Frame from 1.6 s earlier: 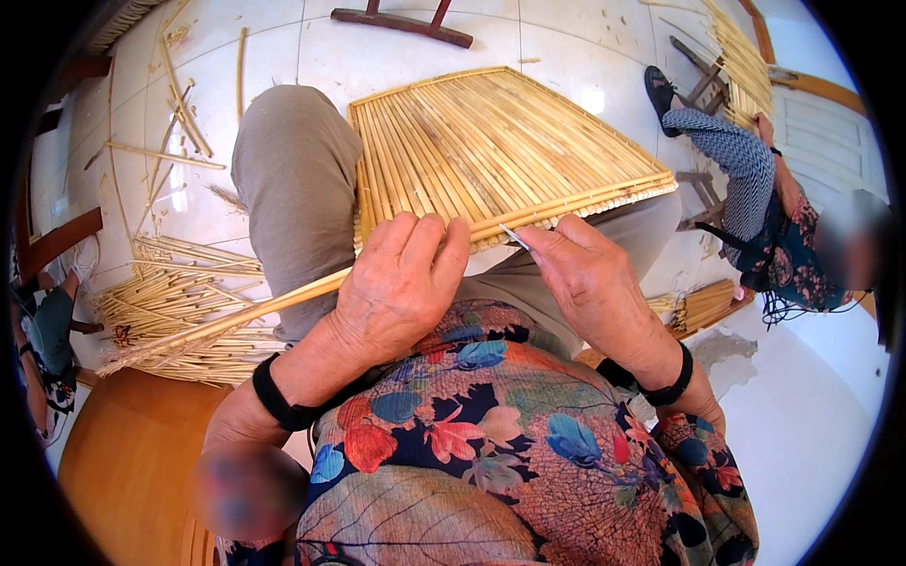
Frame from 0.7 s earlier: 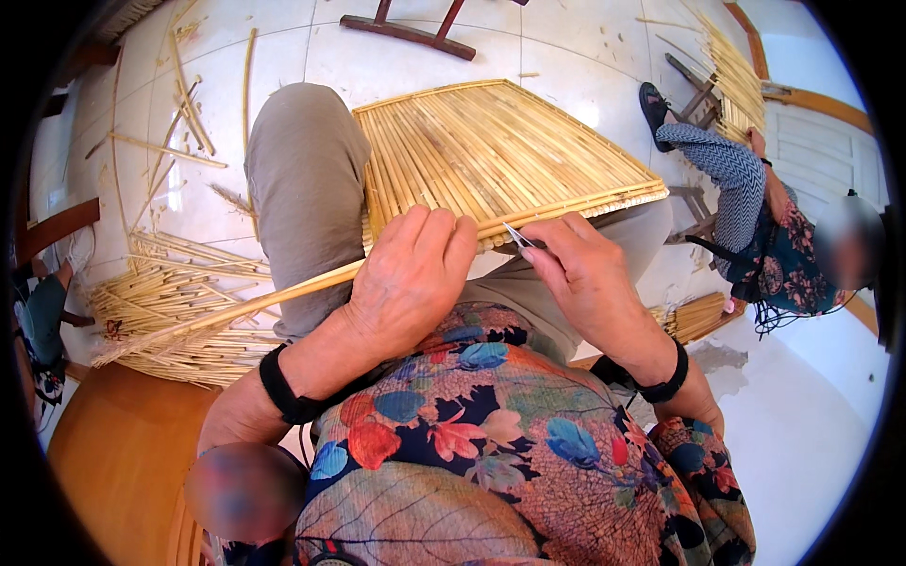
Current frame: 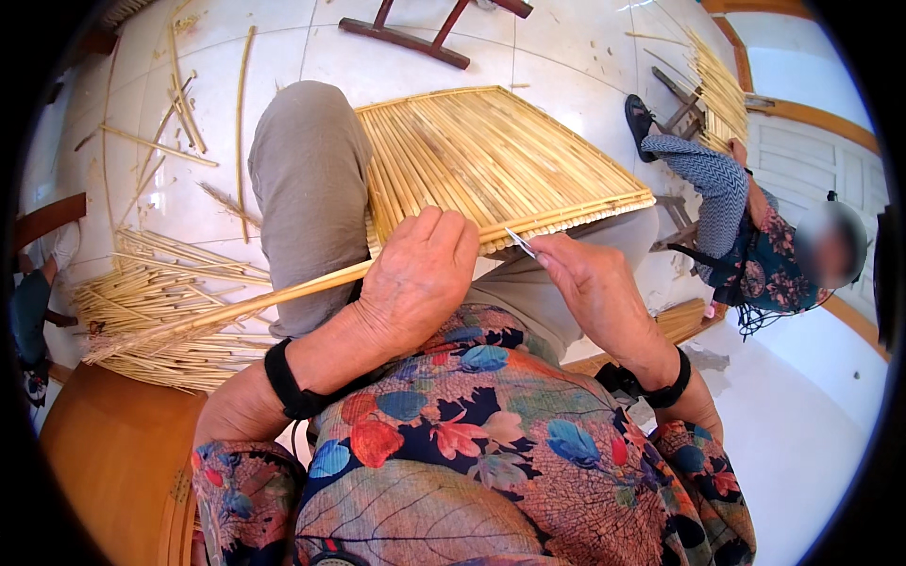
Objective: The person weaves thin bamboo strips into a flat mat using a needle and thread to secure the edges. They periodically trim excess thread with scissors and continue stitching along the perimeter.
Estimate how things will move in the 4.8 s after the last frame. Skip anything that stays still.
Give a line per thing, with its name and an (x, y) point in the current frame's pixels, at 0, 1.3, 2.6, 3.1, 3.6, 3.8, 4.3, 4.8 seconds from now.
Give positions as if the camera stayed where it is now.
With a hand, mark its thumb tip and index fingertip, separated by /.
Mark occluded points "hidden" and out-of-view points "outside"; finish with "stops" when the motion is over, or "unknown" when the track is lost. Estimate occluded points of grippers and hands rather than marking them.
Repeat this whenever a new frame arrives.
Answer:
woven bamboo mat: (488, 163) (471, 166) (485, 167) (482, 165) (479, 167) (479, 164) (429, 189) (413, 186)
needle with white thread: (520, 242) (520, 239) (520, 240) (513, 238) (510, 237) (510, 237) (467, 249) (453, 262)
left hand: (455, 263)/(465, 232) (466, 268)/(471, 241) (461, 270)/(472, 232) (461, 271)/(472, 235) (460, 269)/(468, 242) (460, 269)/(470, 243) (427, 299)/(430, 279) (415, 306)/(419, 280)
right hand: (542, 261)/(536, 241) (542, 248)/(538, 244) (556, 263)/(551, 256) (525, 244)/(534, 230) (514, 236)/(520, 218) (526, 237)/(525, 213) (463, 246)/(477, 246) (446, 250)/(460, 247)

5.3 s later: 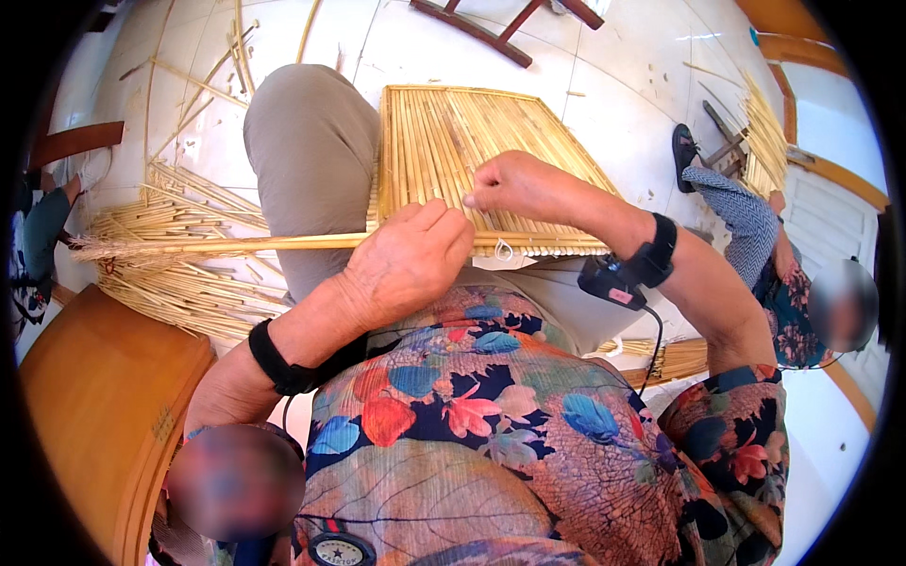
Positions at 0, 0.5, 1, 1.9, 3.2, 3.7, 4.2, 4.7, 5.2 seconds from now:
woven bamboo mat: (474, 153) (472, 163) (484, 155) (506, 168) (538, 108) (523, 134) (508, 144) (500, 153) (500, 152)
needle with white thread: (469, 202) (466, 139) (450, 157) (569, 200) (531, 218) (515, 233) (510, 269) (507, 280) (513, 281)
left hand: (448, 259)/(454, 239) (446, 263)/(459, 240) (451, 261)/(457, 244) (451, 225)/(477, 194) (417, 286)/(439, 238) (411, 290)/(432, 255) (400, 300)/(419, 266) stops
right hand: (472, 199)/(494, 203) (464, 150)/(475, 173) (458, 159)/(457, 174) (576, 164)/(566, 175) (554, 234)/(558, 227) (546, 249)/(550, 239) (556, 291)/(547, 273) (559, 301)/(528, 281) (557, 291)/(533, 274)

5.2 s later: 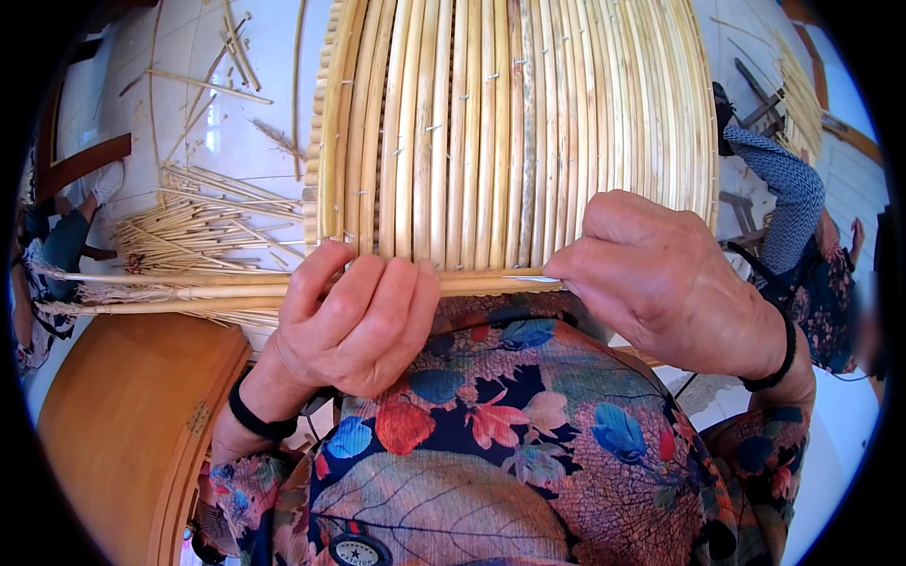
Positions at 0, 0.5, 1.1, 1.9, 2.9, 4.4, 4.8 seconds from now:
woven bamboo mat: (510, 125) (509, 129) (510, 128) (508, 117) (500, 75) (488, 77) (482, 80)
needle with white thread: (532, 277) (532, 281) (533, 283) (531, 276) (584, 229) (546, 249) (552, 236)
left hand: (405, 303)/(419, 272) (411, 304)/(425, 276) (417, 303)/(432, 277) (416, 295)/(427, 268) (422, 240)/(450, 209) (416, 263)/(438, 233) (413, 262)/(435, 230)
right hand: (584, 288)/(555, 271) (588, 300)/(552, 280) (594, 315)/(554, 282) (579, 324)/(549, 281) (687, 250)/(652, 231) (625, 271)/(605, 248) (594, 265)/(589, 248)

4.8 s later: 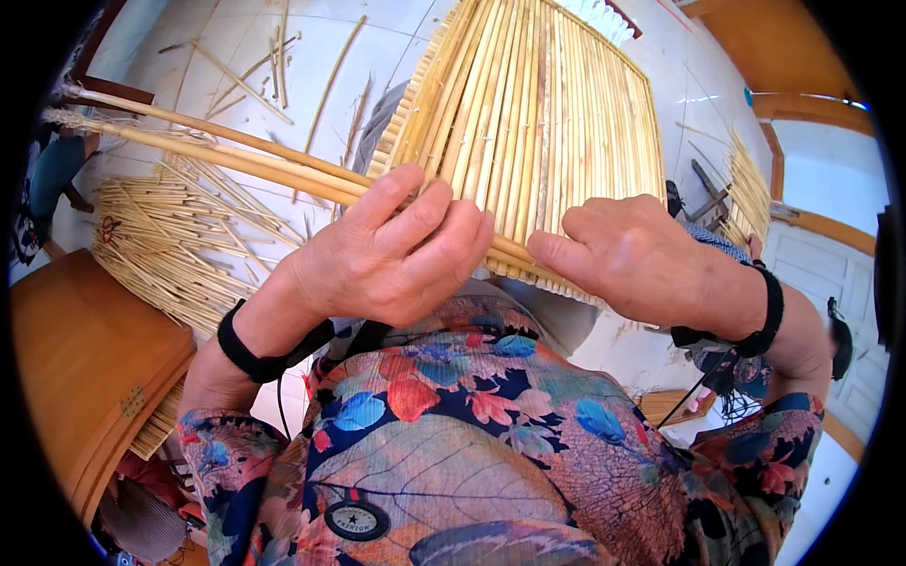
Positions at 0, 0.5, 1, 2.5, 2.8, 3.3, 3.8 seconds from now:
woven bamboo mat: (527, 134) (543, 112) (538, 104) (544, 111) (545, 110) (573, 103) (730, 166)
needle with white thread: (544, 245) (549, 237) (554, 230) (561, 235) hidden hidden hidden
left hand: (447, 246)/(475, 220) (466, 224)/(495, 194) (469, 226)/(499, 197) (474, 231)/(501, 201) (474, 229)/(505, 199) (472, 216)/(505, 189) (631, 148)/(695, 125)
right hand: (572, 265)/(570, 252) (595, 247)/(590, 235) (594, 246)/(589, 233) (587, 252)/(589, 236) (565, 248)/(565, 231) (552, 217)/(542, 194) (740, 249)/(746, 239)

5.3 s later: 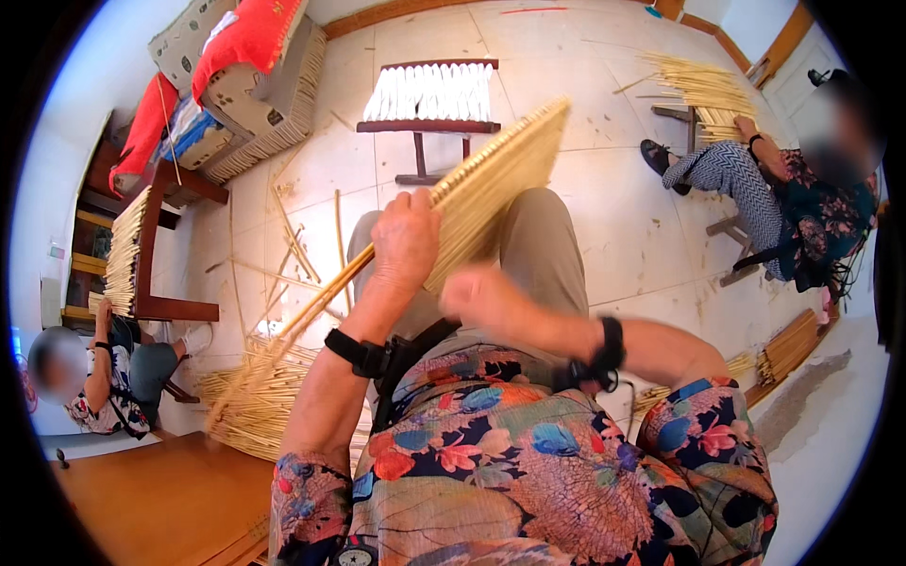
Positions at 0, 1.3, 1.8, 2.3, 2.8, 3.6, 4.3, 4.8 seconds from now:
woven bamboo mat: (488, 191) (477, 195) (495, 187) (500, 186) (508, 191) (504, 203) (460, 189) (466, 207)
needle with white thread: hidden hidden hidden hidden hidden hidden (438, 138) (456, 146)
left hand: (446, 217)/(432, 210) (442, 241)/(430, 232) (451, 242)/(442, 219) (456, 244)/(448, 224) (465, 232)/(458, 208) (452, 231)/(465, 198) (427, 186)/(416, 165) (462, 169)/(452, 158)
right hand: (478, 235)/(487, 255) (462, 290)/(473, 303) (472, 231)/(483, 246) (466, 227)/(478, 246) (505, 290)/(523, 302) (539, 214)/(529, 182) (508, 176)/(519, 170) (510, 199)/(517, 188)

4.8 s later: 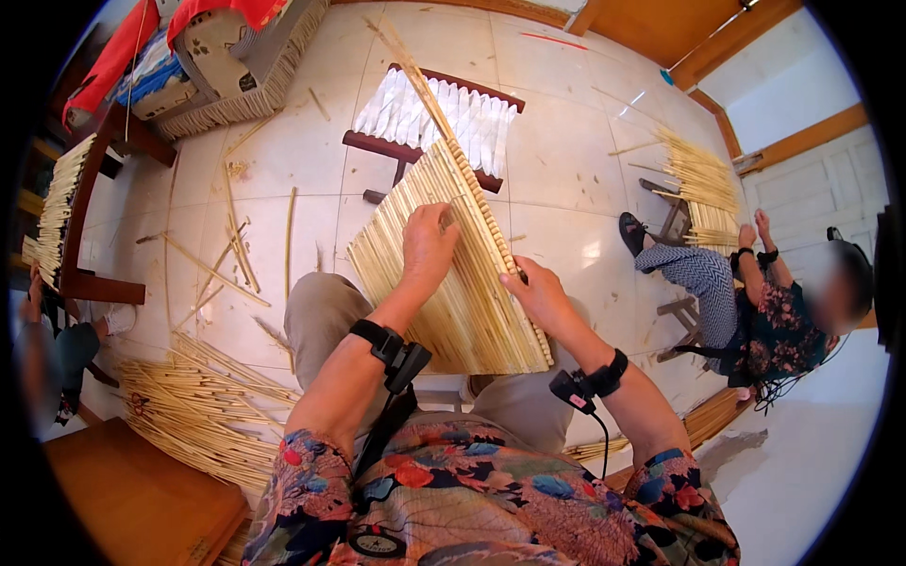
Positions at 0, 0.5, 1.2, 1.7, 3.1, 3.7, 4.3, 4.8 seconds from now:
woven bamboo mat: (453, 276) (442, 274) (426, 264) stops
needle with white thread: (456, 200) (441, 191) hidden hidden (437, 196) (440, 200) (442, 199) (454, 211)
blue-handled scissors: hidden hidden (526, 420) (520, 426) (501, 229) (490, 219) (486, 216) (478, 208)
left hand: (454, 224)/(445, 207) (441, 214)/(430, 193) (398, 187)/(396, 191) (412, 193)/(411, 190) (440, 208)/(443, 213) (440, 211)/(448, 211) (441, 209)/(450, 210) (450, 216)/(457, 218)
right hand: (502, 278)/(508, 262) (541, 281)/(538, 262) (533, 420)/(534, 419) (522, 434)/(529, 431) (500, 238)/(500, 246) (488, 230)/(491, 235) (483, 233)/(488, 235) (475, 230)/(483, 226)

